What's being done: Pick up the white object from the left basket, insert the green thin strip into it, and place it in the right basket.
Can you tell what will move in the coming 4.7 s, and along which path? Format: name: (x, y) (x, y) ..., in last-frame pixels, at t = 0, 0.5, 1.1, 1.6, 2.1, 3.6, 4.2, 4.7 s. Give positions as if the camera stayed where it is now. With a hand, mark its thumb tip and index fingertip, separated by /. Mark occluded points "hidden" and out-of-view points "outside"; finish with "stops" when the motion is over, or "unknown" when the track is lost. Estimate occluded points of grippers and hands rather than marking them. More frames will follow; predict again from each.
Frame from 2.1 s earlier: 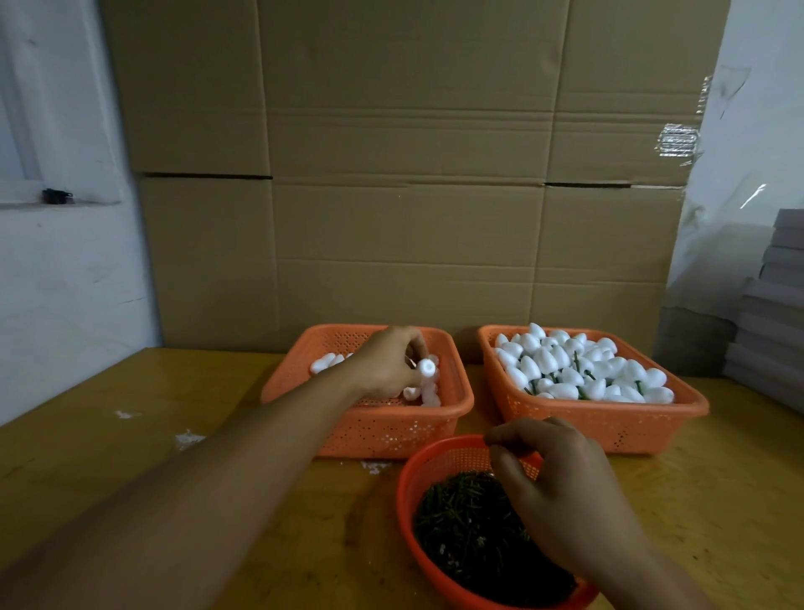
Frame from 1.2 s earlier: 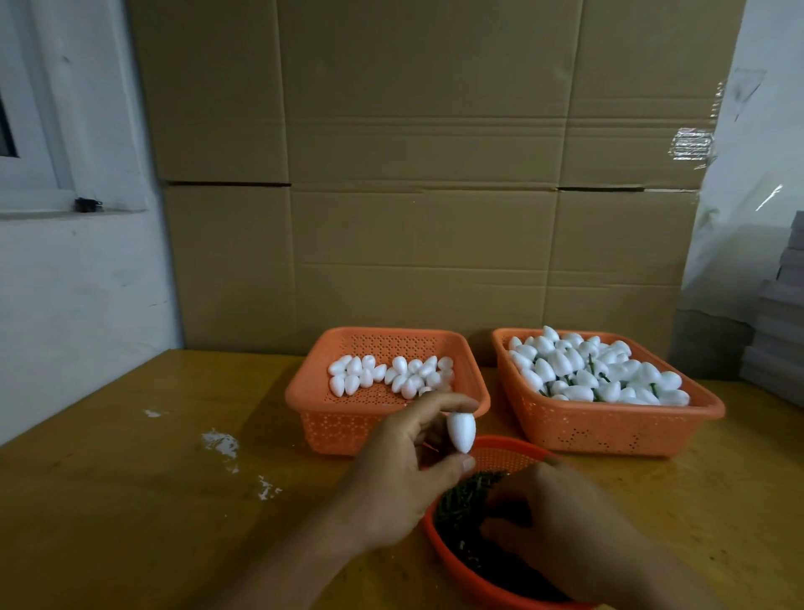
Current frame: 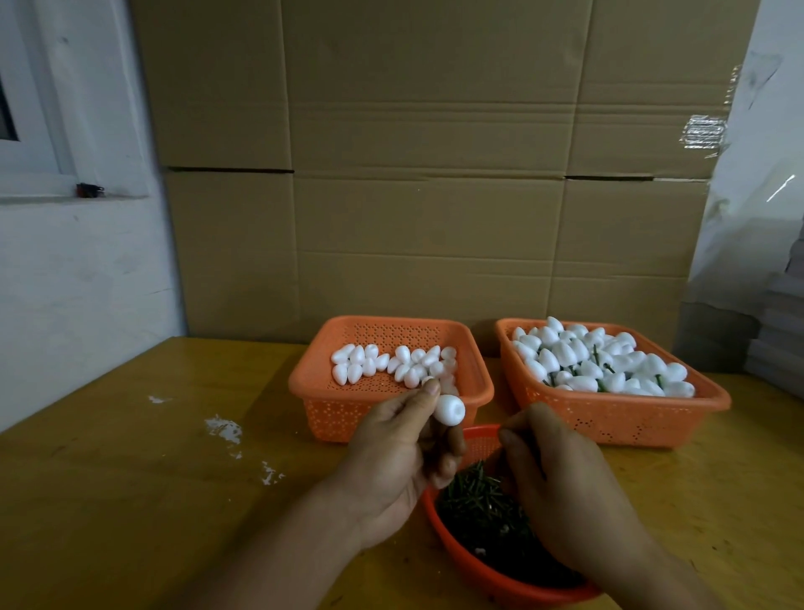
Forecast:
white foam bud: (448, 410) (450, 412) (455, 420) (454, 422) (456, 425) (465, 410) (468, 405) (483, 392)
left hand: (443, 386)/(463, 411) (444, 385)/(465, 416) (452, 385)/(470, 422) (456, 386)/(467, 429) (460, 389)/(469, 429) (474, 405)/(482, 420) (479, 405)/(487, 419) (488, 423)/(475, 373)
right hand: (499, 435)/(502, 447) (486, 445)/(489, 434) (482, 439)/(473, 417) (481, 442)/(474, 439) (482, 446)/(472, 437) (474, 438)/(466, 443) (478, 439)/(464, 447) (495, 425)/(484, 431)

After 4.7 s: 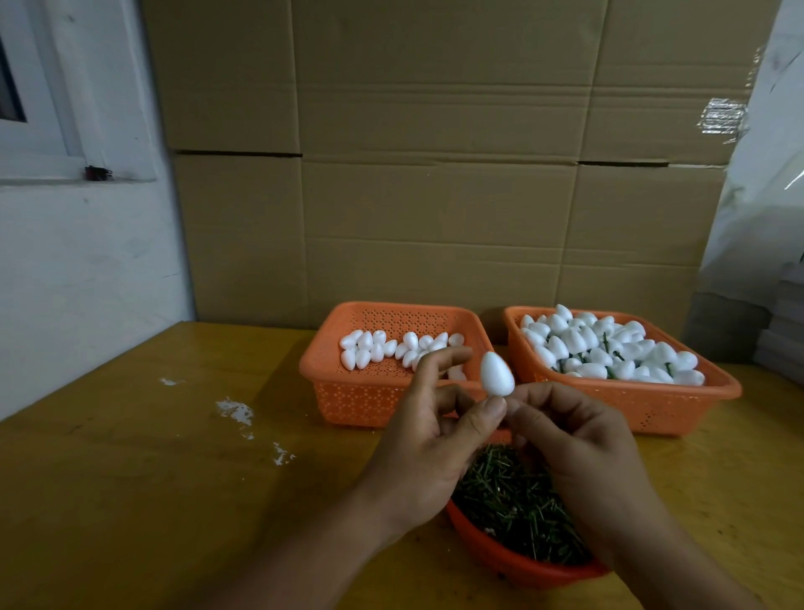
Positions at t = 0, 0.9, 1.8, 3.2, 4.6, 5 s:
white foam bud: hidden hidden hidden hidden (422, 332) (465, 376)
left hand: (502, 405)/(488, 357) (519, 445)/(492, 453) (512, 423)/(473, 473) (373, 359)/(371, 344) (421, 339)/(430, 325) (467, 387)/(481, 368)
right hand: (509, 408)/(497, 413) (614, 334)/(627, 351) (605, 330)/(595, 317) (503, 445)/(522, 457) (493, 458)/(505, 466) (492, 462)/(501, 466)

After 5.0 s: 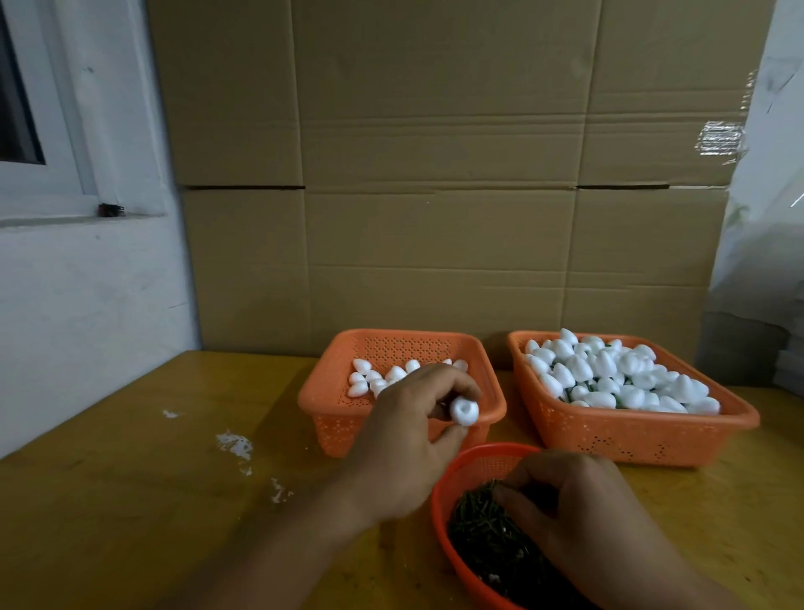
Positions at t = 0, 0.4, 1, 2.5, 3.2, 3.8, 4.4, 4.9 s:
white foam bud: (464, 411) (484, 455) (494, 459) (462, 433) (469, 446) (474, 450) (479, 457) (466, 443)
thin green stem: hidden hidden hidden (511, 445) (492, 444) (488, 445) (491, 452) hidden
left hand: (465, 422)/(479, 403) (490, 463)/(509, 424) (508, 469)/(515, 442) (465, 402)/(481, 428) (470, 406)/(486, 451) (480, 415)/(488, 453) (493, 426)/(487, 459) (488, 435)/(482, 438)
right hand: (494, 503)/(503, 507) (496, 530)/(515, 524) (497, 563)/(502, 538) (506, 464)/(510, 450) (499, 468)/(491, 438) (499, 465)/(489, 441) (497, 468)/(487, 454) (483, 461)/(470, 456)

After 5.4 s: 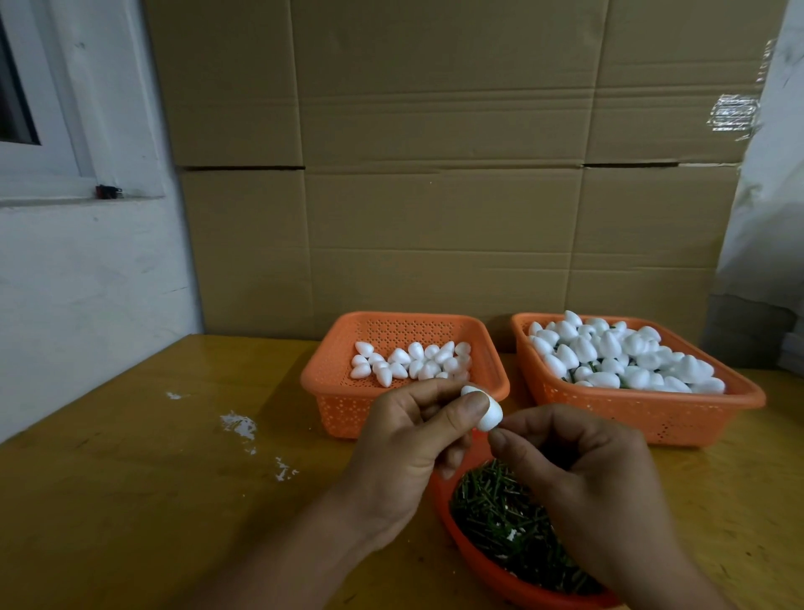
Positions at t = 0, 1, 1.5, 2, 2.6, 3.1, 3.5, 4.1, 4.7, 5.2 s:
white foam bud: (484, 409) (483, 405) (545, 357) (625, 326) (624, 339) stops
left hand: (488, 407)/(495, 406) (494, 404)/(498, 421) (500, 415)/(507, 426) (517, 434)/(514, 460) (516, 436)/(511, 464) (450, 373)/(456, 431) (414, 335)/(411, 339) (378, 382)/(376, 371) (369, 384)/(376, 375) (404, 339)/(417, 330)
right hand: (492, 447)/(491, 439) (492, 444)/(481, 443) (543, 383)/(543, 393) (635, 337)/(637, 354) (639, 344)/(628, 339) (561, 423)/(554, 426) (537, 453)/(531, 451) (535, 463)/(526, 460) (526, 471)/(517, 467) (522, 472)/(514, 470)

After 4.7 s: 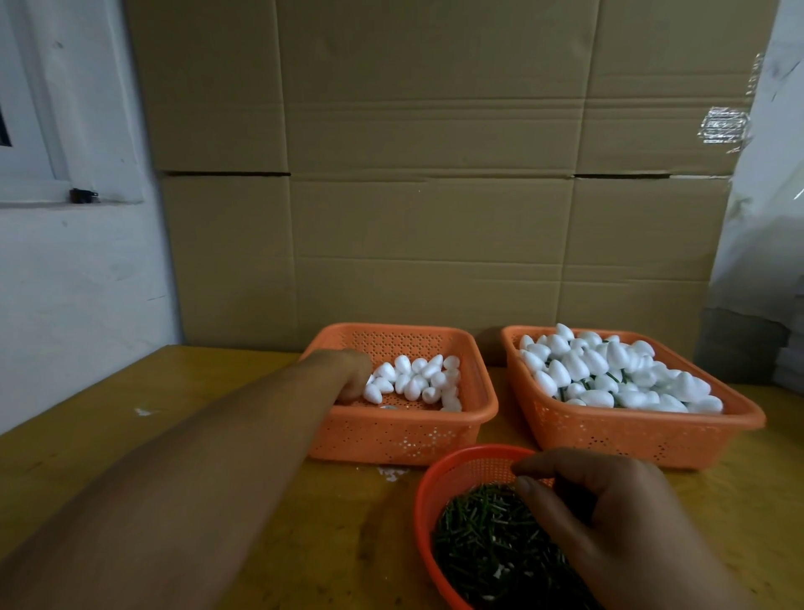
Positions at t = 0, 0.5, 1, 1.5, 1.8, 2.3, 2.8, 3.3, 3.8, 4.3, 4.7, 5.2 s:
white foam bud: hidden (388, 350) (438, 417) (471, 478) (470, 475) (458, 461) (439, 452) (437, 455) (443, 463) (450, 470) (463, 447) (457, 448)
left hand: (352, 400)/(361, 390) (388, 353)/(402, 343) (442, 423)/(467, 411) (499, 503)/(497, 465) (491, 476)/(492, 476) (454, 432)/(465, 451) (430, 418)/(457, 448) (431, 410)/(454, 462) (436, 413)/(457, 471) (450, 422)/(459, 479) (468, 459)/(484, 449) (472, 453)/(476, 460)
right hand: (513, 504)/(504, 500) (509, 505)/(500, 502) (505, 526)/(486, 506) (507, 522)/(490, 520) (477, 578)/(491, 546) (489, 540)/(476, 529) (507, 478)/(490, 469) (467, 502)/(479, 487) (468, 495)/(470, 472) (463, 499)/(467, 480) (476, 494)/(475, 468) (458, 489)/(467, 485)

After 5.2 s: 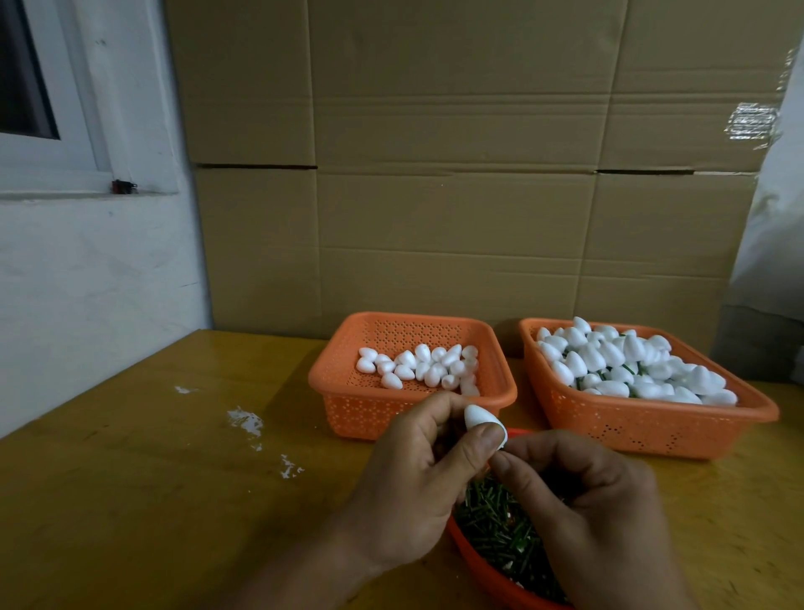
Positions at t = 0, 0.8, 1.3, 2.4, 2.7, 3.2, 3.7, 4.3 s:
white foam bud: (485, 424) (583, 343) hidden hidden hidden hidden hidden hidden
white foam bud: (392, 381) (392, 381) (392, 381) (392, 381) (392, 381) (392, 381) (407, 377) (461, 371)
left hand: (500, 428)/(501, 435) (496, 432)/(513, 406) (516, 452)/(518, 436) (500, 451)/(487, 469) (423, 361)/(428, 366) (402, 385)/(408, 363) (396, 380)/(406, 380) (443, 386)/(463, 367)
right hand: (485, 460)/(494, 456) (597, 363)/(593, 367) (629, 357)/(645, 379) (571, 455)/(538, 444) (537, 503)/(493, 481) (532, 509)/(494, 488) (526, 503)/(495, 477) (524, 511)/(498, 488)

